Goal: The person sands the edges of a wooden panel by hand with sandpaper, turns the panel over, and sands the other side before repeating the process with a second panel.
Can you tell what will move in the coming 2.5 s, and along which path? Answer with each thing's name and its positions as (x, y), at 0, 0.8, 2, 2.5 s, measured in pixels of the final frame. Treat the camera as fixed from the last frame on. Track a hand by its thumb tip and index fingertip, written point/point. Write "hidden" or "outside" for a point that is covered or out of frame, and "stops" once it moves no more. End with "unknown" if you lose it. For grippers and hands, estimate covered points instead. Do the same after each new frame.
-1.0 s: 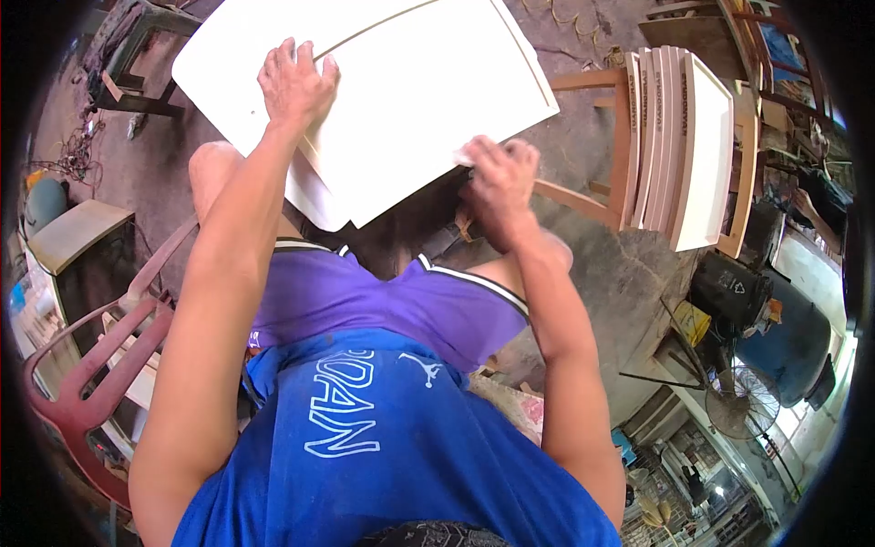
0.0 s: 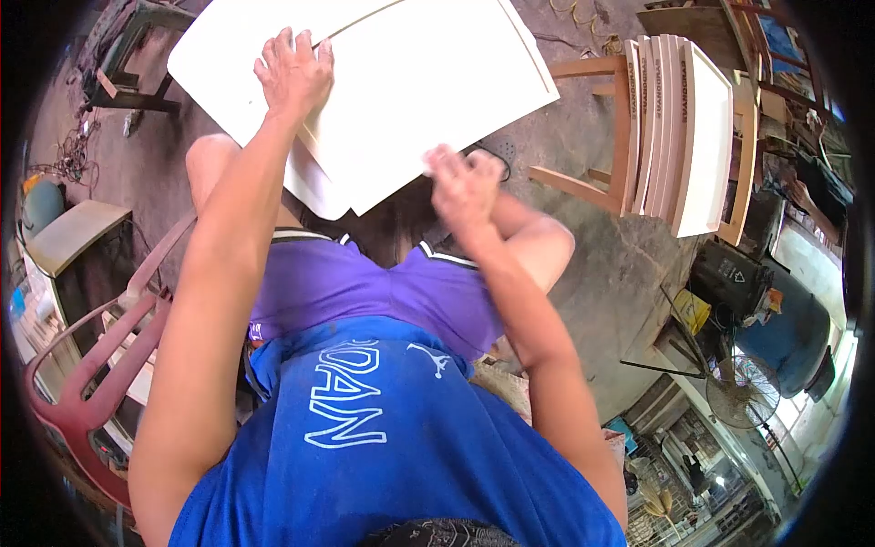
small white piece of sandpaper: (432, 165) (395, 189) (517, 120) (497, 132)
right hand: (440, 172)/(431, 158) (415, 197)/(400, 183) (534, 127)/(519, 114) (512, 140)/(501, 125)

